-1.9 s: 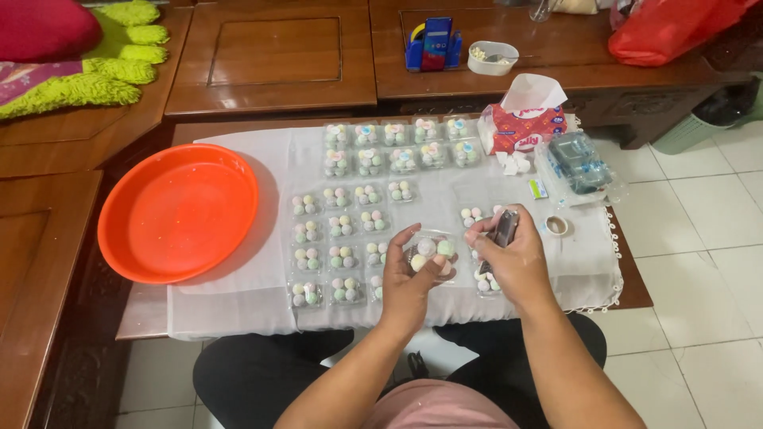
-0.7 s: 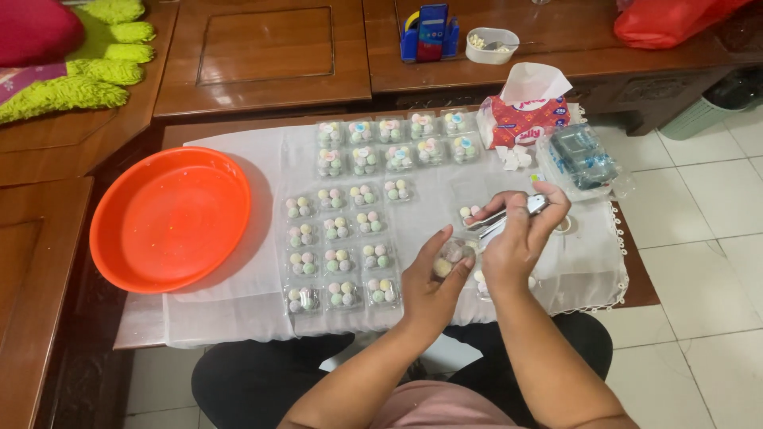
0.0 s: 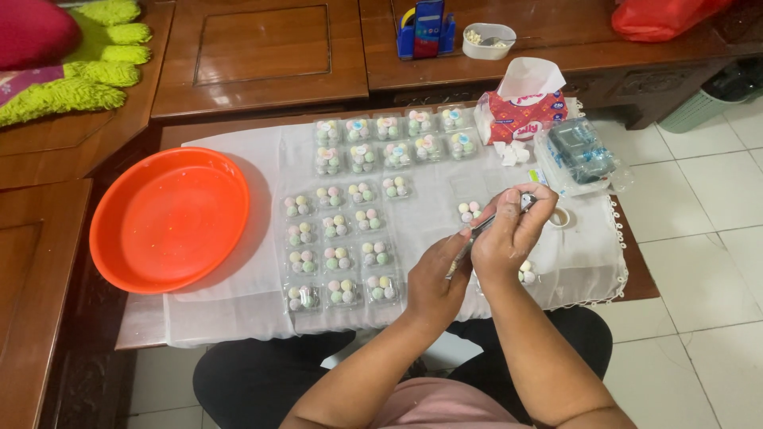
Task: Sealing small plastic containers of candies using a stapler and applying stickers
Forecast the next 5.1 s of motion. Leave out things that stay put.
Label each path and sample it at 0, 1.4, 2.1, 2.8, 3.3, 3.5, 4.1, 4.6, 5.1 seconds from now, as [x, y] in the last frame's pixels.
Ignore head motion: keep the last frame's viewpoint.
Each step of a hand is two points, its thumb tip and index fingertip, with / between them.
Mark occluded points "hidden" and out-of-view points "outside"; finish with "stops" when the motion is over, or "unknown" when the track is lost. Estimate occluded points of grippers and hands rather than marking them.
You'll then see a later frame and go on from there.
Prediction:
metal stapler: [501, 216] [488, 228] [502, 218] [513, 235] [518, 248] [518, 247] [529, 250] [511, 259] [504, 260]
clear plastic candy container: [459, 256] [459, 259] [460, 243] [425, 245] [403, 221] [401, 211] stops
clear plastic candy container: [470, 211] [470, 211] [470, 211] [470, 211] [470, 211] [470, 211] [470, 211] [457, 202] [458, 198]
left hand: [470, 253]/[467, 226] [462, 283]/[454, 244] [471, 255]/[463, 223] [432, 259]/[419, 232] [412, 239]/[419, 224] [408, 229]/[415, 211] [437, 190]/[427, 174] [457, 213]/[449, 193] [458, 199]/[445, 184]
right hand: [519, 192]/[519, 187] [514, 199]/[505, 198] [531, 198]/[531, 195] [531, 216]/[532, 213] [535, 228]/[536, 225] [535, 226]/[535, 224] [547, 222]/[548, 222] [518, 232]/[513, 237] [504, 233]/[507, 244]

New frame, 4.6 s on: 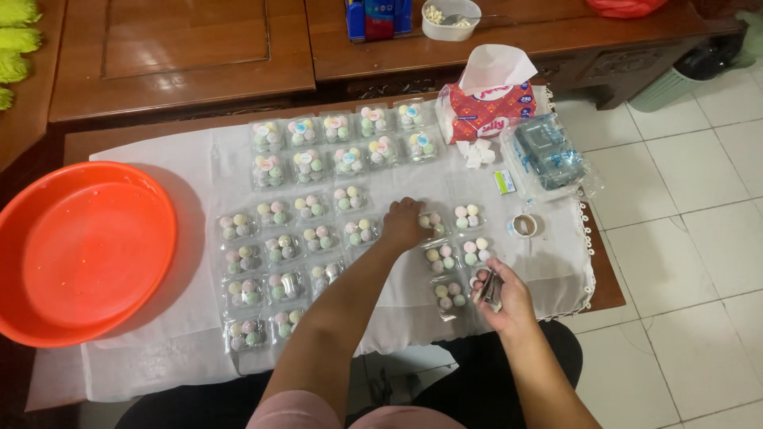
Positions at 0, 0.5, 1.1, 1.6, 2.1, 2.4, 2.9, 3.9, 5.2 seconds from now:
metal stapler: [490, 288] [481, 294] [432, 295] [429, 305] [435, 307] [459, 290] [444, 282] [459, 293] [471, 261]
clear plastic candy container: [430, 223] [431, 221] [380, 302] [371, 321] [377, 319] [381, 322] [391, 325] [387, 317] [417, 310]
left hand: [431, 234]/[422, 210] [431, 221]/[418, 202] [386, 310]/[364, 266] [381, 329]/[342, 277] [384, 325]/[347, 273] [396, 327]/[366, 281] [409, 330]/[389, 292] [395, 313]/[363, 275] [422, 337]/[412, 292]
right hand: [497, 258]/[491, 263] [482, 264]/[485, 275] [414, 287]/[417, 288] [410, 298]/[412, 300] [416, 296]/[420, 298] [478, 259]/[472, 262] [467, 262]/[476, 250] [427, 287]/[458, 267] [505, 244]/[508, 239]

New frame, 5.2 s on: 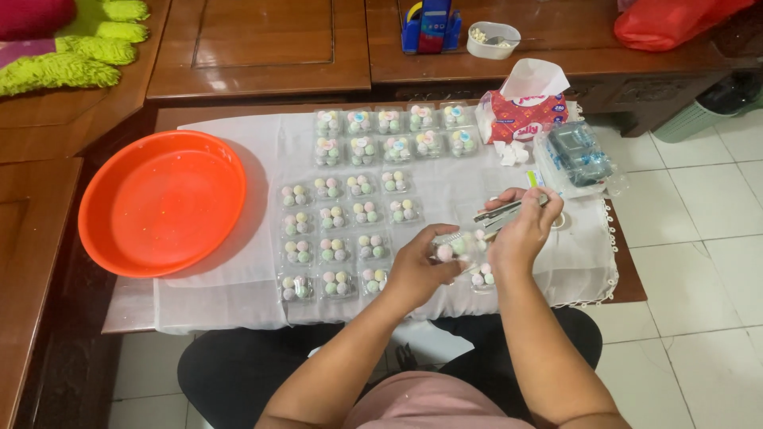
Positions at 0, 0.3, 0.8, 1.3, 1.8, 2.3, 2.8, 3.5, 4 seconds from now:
metal stapler: [508, 210] [482, 226] [507, 210] [504, 207] [506, 218] [514, 249] [520, 246] [533, 264] [535, 269]
clear plastic candy container: [458, 248] [455, 251] [464, 246] [463, 236] [473, 249] [409, 247] [405, 238] stops
left hand: [463, 268]/[455, 232] [462, 270]/[451, 245] [458, 266]/[448, 231] [473, 244]/[462, 211] [486, 257]/[483, 225] [420, 262]/[420, 246] [416, 261]/[416, 252] [476, 225]/[468, 225] [467, 243]/[458, 227]
right hand: [539, 193]/[541, 191] [507, 205]/[502, 201] [542, 185]/[539, 184] [541, 189]/[543, 184] [546, 189]/[539, 186] [530, 226]/[533, 227] [536, 222]/[536, 227] [543, 240]/[538, 247] [545, 245]/[542, 250]

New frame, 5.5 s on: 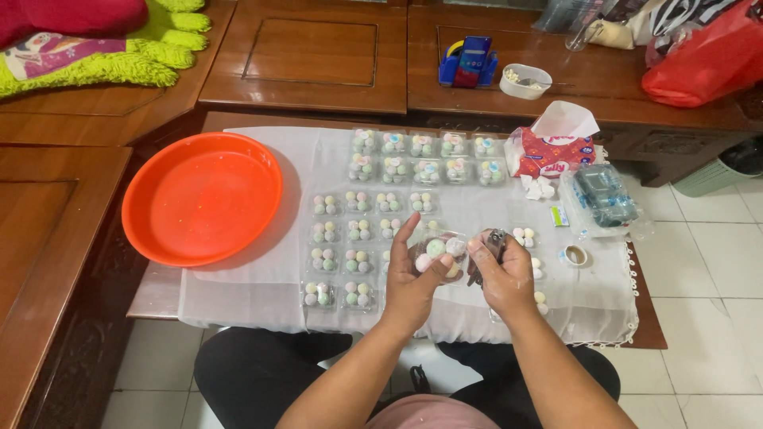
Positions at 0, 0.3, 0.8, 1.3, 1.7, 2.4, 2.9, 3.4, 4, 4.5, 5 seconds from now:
metal stapler: [489, 253] [495, 251] [504, 236] [509, 237] [525, 235] [499, 248] [534, 235] [526, 238] [473, 287] [461, 285] [549, 289]
clear plastic candy container: [439, 255] [441, 255] [463, 264] [480, 265] [461, 262] [475, 269] [473, 254] [491, 260] [435, 292] [438, 289] [446, 296]
left hand: [451, 257]/[416, 214] [452, 257]/[421, 217] [480, 271]/[469, 236] [483, 267]/[488, 243] [474, 279]/[462, 243] [475, 286]/[474, 255] [483, 262]/[467, 233] [498, 267]/[505, 237] [429, 286]/[418, 287] [441, 288]/[440, 283] [469, 258]/[473, 246]
right hand: [475, 241]/[475, 250] [481, 237]/[478, 251] [528, 216]/[535, 207] [544, 209]/[538, 205] [564, 217]/[562, 214] [527, 217]/[514, 220] [577, 217]/[573, 216] [565, 221]/[558, 218] [455, 290]/[469, 285] [451, 294]/[461, 282] [558, 262]/[562, 268]

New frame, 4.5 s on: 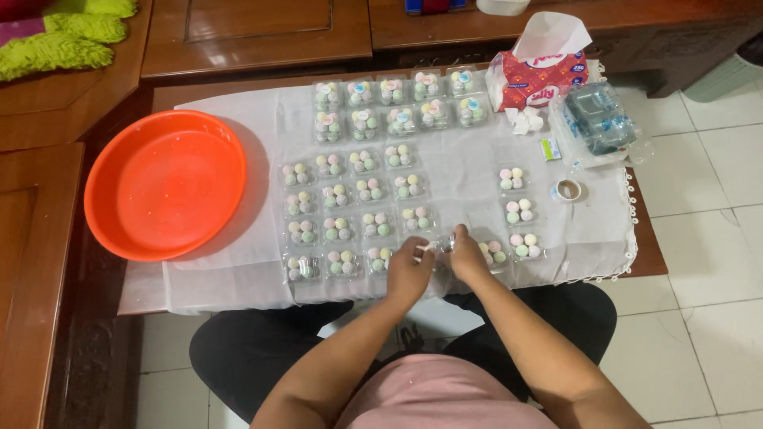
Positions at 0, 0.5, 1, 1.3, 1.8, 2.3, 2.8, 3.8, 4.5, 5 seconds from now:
metal stapler: [453, 243] [545, 237] [561, 233] [551, 238] [496, 215] [501, 181] [475, 190] [479, 207] [529, 180] [522, 179]
clear plastic candy container: [492, 253] [492, 253] [482, 230] [479, 231] [450, 211] [421, 229] [435, 229] [446, 233] [437, 207] [476, 210]
left hand: [429, 253]/[428, 247] [461, 212]/[465, 199] [478, 227]/[476, 207] [481, 234]/[473, 217] [456, 217]/[445, 199] [438, 231]/[409, 193] [455, 236]/[438, 200] [459, 250]/[452, 220] [452, 214]/[438, 194] [487, 219]/[481, 184]
right hand: [444, 254]/[453, 240] [553, 207]/[558, 213] [572, 204]/[568, 213] [562, 211]/[559, 219] [479, 211]/[482, 215] [515, 158]/[523, 153] [498, 166]/[503, 155] [511, 185]/[503, 175] [572, 156]/[572, 154] [568, 158]/[564, 154]

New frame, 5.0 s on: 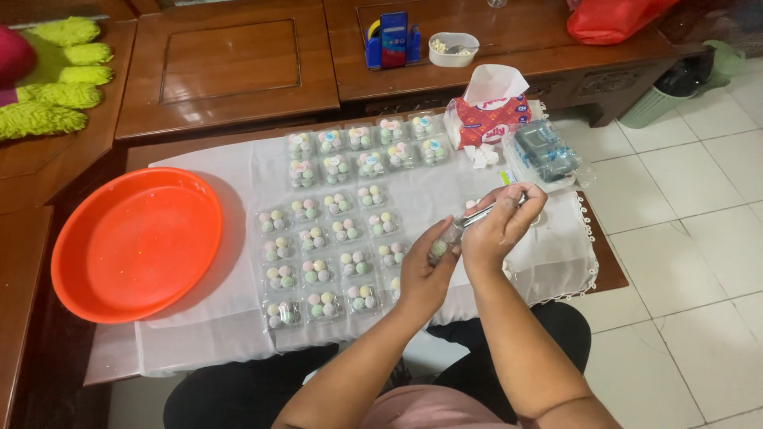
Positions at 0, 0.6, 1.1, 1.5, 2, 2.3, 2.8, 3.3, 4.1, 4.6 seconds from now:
metal stapler: [484, 212] [502, 237] [515, 247] [518, 245] [528, 256] [524, 254] [521, 256] [514, 255] [442, 252] [433, 259]
clear plastic candy container: [445, 244] [421, 223] [410, 191] [395, 186] stops
clear plastic candy container: [472, 207] [472, 207] [472, 207] [472, 207] [472, 207] [465, 202] [467, 207] [471, 196] [394, 255] [383, 263]
left hand: [457, 251]/[448, 220] [426, 235]/[420, 222] [409, 209]/[416, 192] [401, 201]/[399, 193] [452, 189]/[440, 173] [471, 210]/[465, 199] [472, 214]/[461, 194] [478, 193]/[458, 187] [394, 260]/[373, 223] [387, 268]/[355, 230]
right hand: [520, 191]/[517, 188] [525, 214]/[523, 214] [536, 225]/[534, 224] [539, 223]/[537, 222] [540, 231]/[537, 235] [536, 228]/[534, 231] [531, 231]/[530, 236] [522, 228]/[516, 235] [423, 241]/[425, 245] [416, 249]/[418, 252]

